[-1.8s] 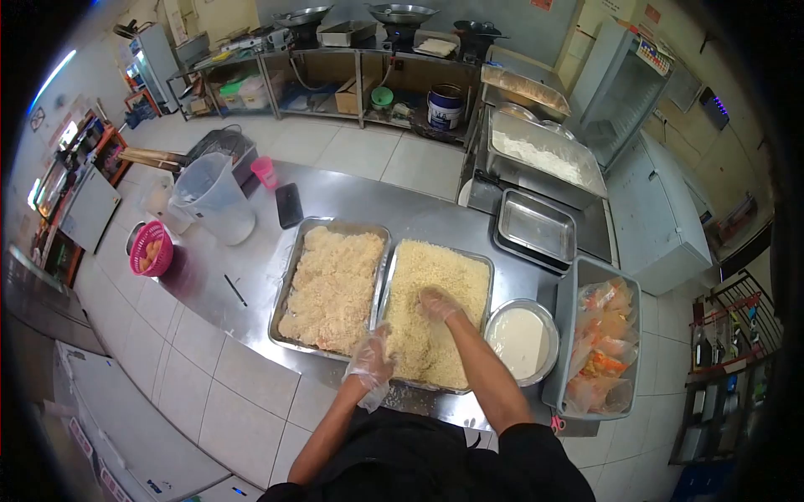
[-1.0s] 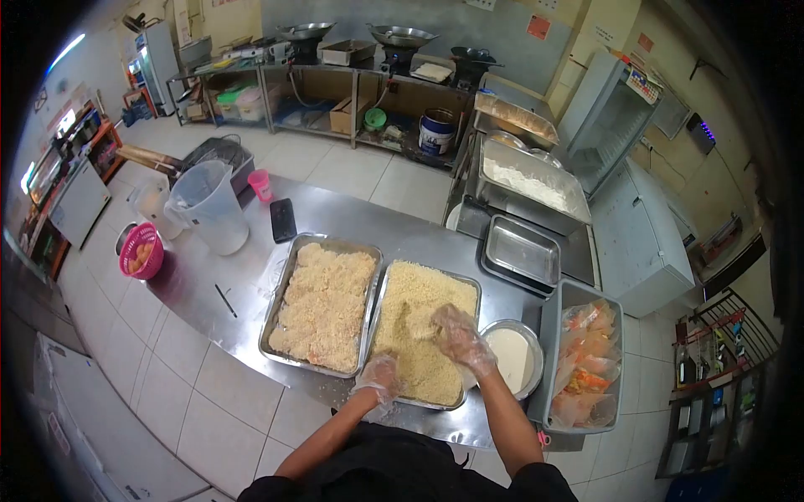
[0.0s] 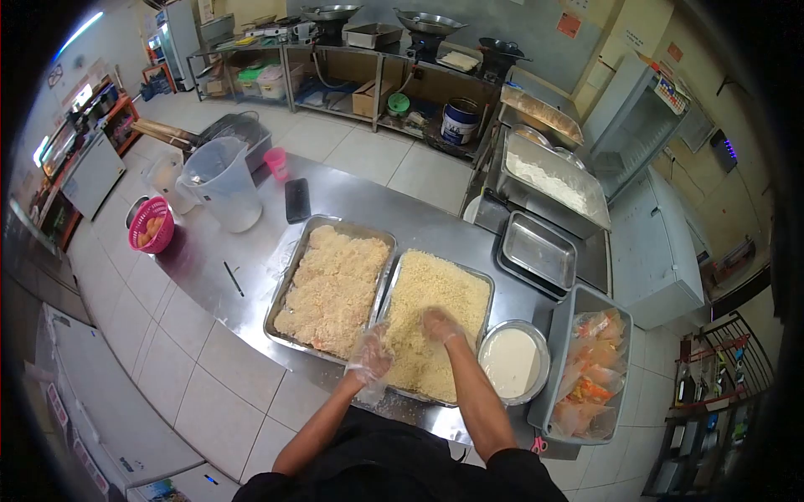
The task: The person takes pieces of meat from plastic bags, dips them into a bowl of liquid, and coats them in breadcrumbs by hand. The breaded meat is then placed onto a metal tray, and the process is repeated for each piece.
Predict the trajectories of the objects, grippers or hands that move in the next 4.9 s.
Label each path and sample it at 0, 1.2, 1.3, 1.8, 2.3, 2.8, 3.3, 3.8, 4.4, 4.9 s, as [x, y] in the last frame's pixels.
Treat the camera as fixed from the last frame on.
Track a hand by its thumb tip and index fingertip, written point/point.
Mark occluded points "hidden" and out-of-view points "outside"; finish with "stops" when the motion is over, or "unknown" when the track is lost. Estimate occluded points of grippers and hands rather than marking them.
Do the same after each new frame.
breaded meat fillet: hidden [415, 304] [395, 300] [334, 297] [334, 297] hidden hidden hidden hidden hidden
meat fillet: hidden hidden hidden hidden hidden hidden [600, 424] [571, 395] [519, 388] [505, 363]
left hand: [390, 351]/[386, 322] [336, 377]/[338, 362] [332, 373]/[333, 358] [307, 344]/[303, 328] [366, 326]/[362, 295] [371, 325]/[369, 297] [469, 369]/[461, 345] [566, 409]/[570, 393] [512, 399]/[510, 391] [486, 387]/[482, 379]
right hand: [423, 323]/[427, 320] [410, 312]/[414, 289] [392, 301]/[394, 276] [382, 321]/[395, 304] [484, 391]/[495, 379] [589, 425]/[590, 423] [603, 425]/[605, 413] [602, 397]/[601, 377] [549, 384]/[555, 371] [524, 354]/[529, 349]

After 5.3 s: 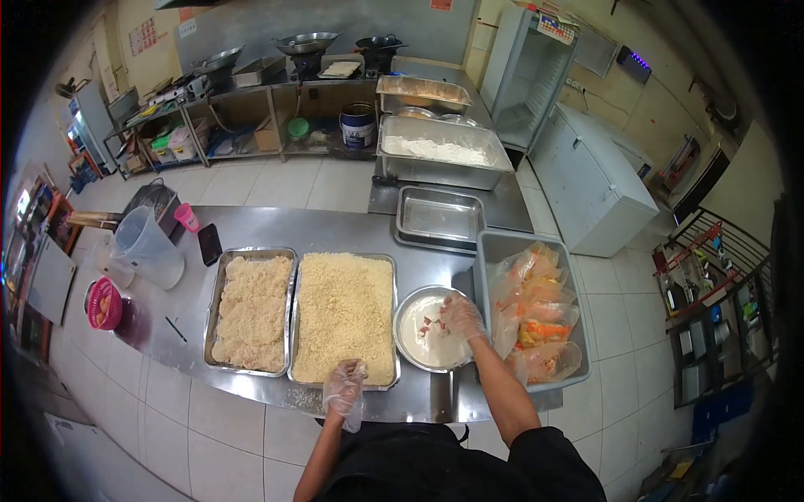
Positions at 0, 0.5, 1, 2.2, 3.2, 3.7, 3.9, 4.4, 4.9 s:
meat fillet: [435, 325] [429, 313] [415, 322] [421, 316] [314, 323] [314, 323] [314, 323] hidden hidden
left hand: [362, 370]/[359, 363] [330, 369]/[329, 361] [319, 367]/[320, 360] [327, 369]/[327, 358] [313, 353]/[311, 339] [318, 304]/[321, 291] [313, 328]/[317, 317] [327, 356]/[313, 330] [325, 368]/[310, 345]
right hand: [444, 310]/[450, 302] [450, 303]/[461, 297] [444, 311]/[447, 304] [461, 310]/[468, 305] [373, 351]/[380, 343] [355, 311]/[344, 283] [351, 325]/[343, 292] [351, 334]/[351, 319] [341, 306]/[337, 302]

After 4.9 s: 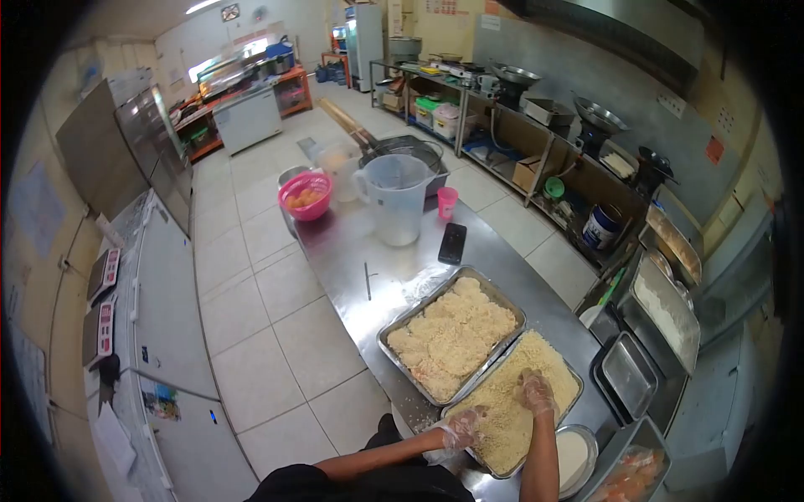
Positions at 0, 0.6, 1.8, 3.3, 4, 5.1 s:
left hand: [482, 433]/[486, 408] [480, 444]/[486, 413] [478, 429]/[480, 403] [472, 362]/[472, 339] [485, 363]/[485, 344] [566, 464]/[563, 453]
right hand: [521, 389]/[520, 384] [532, 418]/[548, 396] [525, 386]/[527, 382] [529, 405]/[534, 393] outside outside

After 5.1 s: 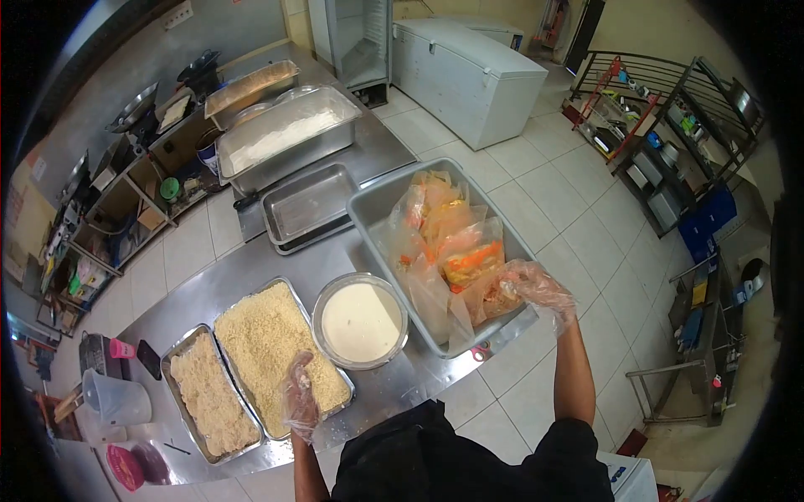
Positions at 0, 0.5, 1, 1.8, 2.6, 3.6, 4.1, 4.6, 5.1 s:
meat fillet: [502, 295] [391, 347] [355, 332] [336, 318] [332, 323] [310, 346] [246, 380] [246, 380] hidden
left hand: [305, 373]/[307, 358] [371, 355]/[375, 339] [343, 351]/[338, 343] [271, 409]/[264, 397] [280, 405]/[278, 397] [279, 410]/[273, 399] [272, 415]/[257, 403] [296, 401]/[275, 390] [275, 381]/[260, 367]
right hand: [509, 284]/[502, 274] [405, 347]/[396, 340] [364, 317]/[368, 313] [346, 303]/[351, 296] [347, 315]/[349, 306] [309, 337]/[312, 332] [291, 403]/[288, 390] [295, 400]/[290, 372] [298, 366]/[283, 342]

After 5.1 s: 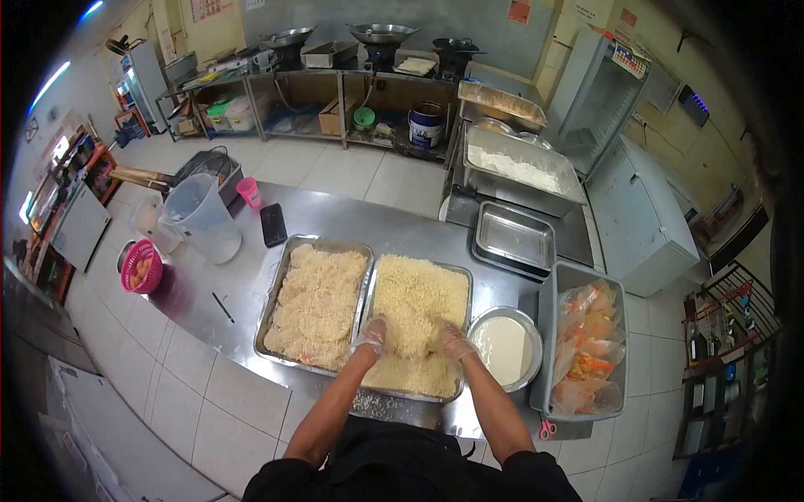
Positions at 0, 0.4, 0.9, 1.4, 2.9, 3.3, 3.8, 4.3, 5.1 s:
meat fillet: hidden hidden hidden [409, 319] hidden [406, 311] [329, 264] hidden hidden
left hand: [389, 339]/[385, 319] [387, 353]/[381, 328] [377, 366]/[369, 344] [387, 367]/[380, 345] [367, 374]/[362, 352] [346, 380]/[340, 359] [314, 375]/[310, 359] [326, 308]/[314, 289] [344, 294]/[337, 278]
right hand: [429, 345]/[432, 318] [408, 337]/[408, 329] [403, 308]/[406, 303] [421, 323]/[421, 310] [421, 301]/[423, 296] [420, 315]/[425, 302] [358, 254]/[350, 245] [453, 312]/[453, 300] [581, 401]/[586, 390]

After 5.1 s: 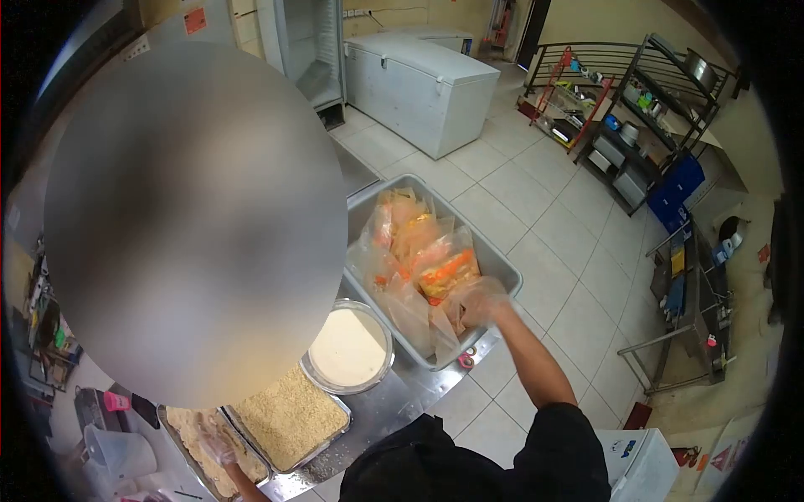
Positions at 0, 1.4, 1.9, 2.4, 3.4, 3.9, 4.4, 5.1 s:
meat fillet: hidden [455, 310] [351, 352] [342, 357] [315, 351] [317, 351] [327, 361] [311, 372]
left hand: [211, 420]/[198, 413] [361, 371]/[350, 352] [366, 376]/[345, 358] [344, 372]/[330, 362] [280, 442]/[270, 429] [278, 446]/[271, 430] [279, 447]/[273, 433] [288, 449]/[279, 436]
right hand: [463, 317]/[460, 300] [467, 298]/[449, 282] [358, 336]/[354, 333] [346, 339]/[348, 334] [322, 337]/[323, 335] [323, 338]/[325, 331] [334, 344]/[336, 338] [311, 365]/[312, 358]

